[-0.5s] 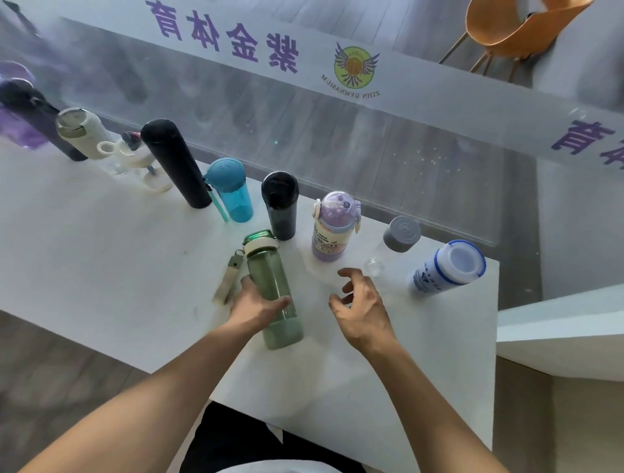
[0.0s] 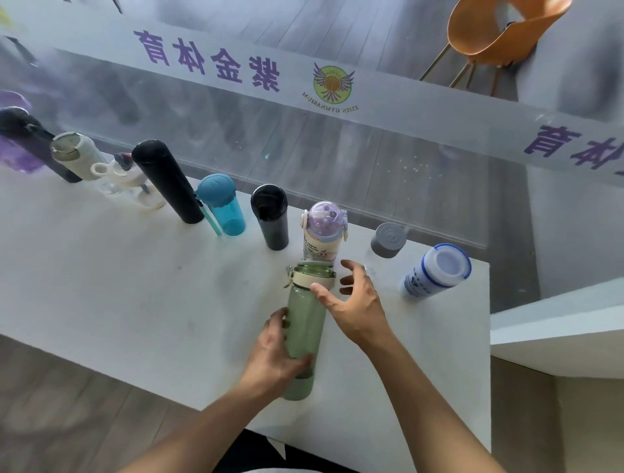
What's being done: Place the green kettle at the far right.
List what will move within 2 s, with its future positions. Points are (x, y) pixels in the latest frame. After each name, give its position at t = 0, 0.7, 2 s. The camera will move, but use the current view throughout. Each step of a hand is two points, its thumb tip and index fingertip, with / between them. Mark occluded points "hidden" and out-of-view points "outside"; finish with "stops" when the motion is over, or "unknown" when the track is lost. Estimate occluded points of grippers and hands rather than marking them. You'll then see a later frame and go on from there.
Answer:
green translucent water bottle with strap: (305, 329) (413, 335) (512, 286)
left hand: (316, 359)/(288, 310) (381, 340)/(390, 293) (435, 284)/(460, 246)
right hand: (315, 284)/(342, 260) (418, 327)/(450, 304) (505, 278)/(551, 261)

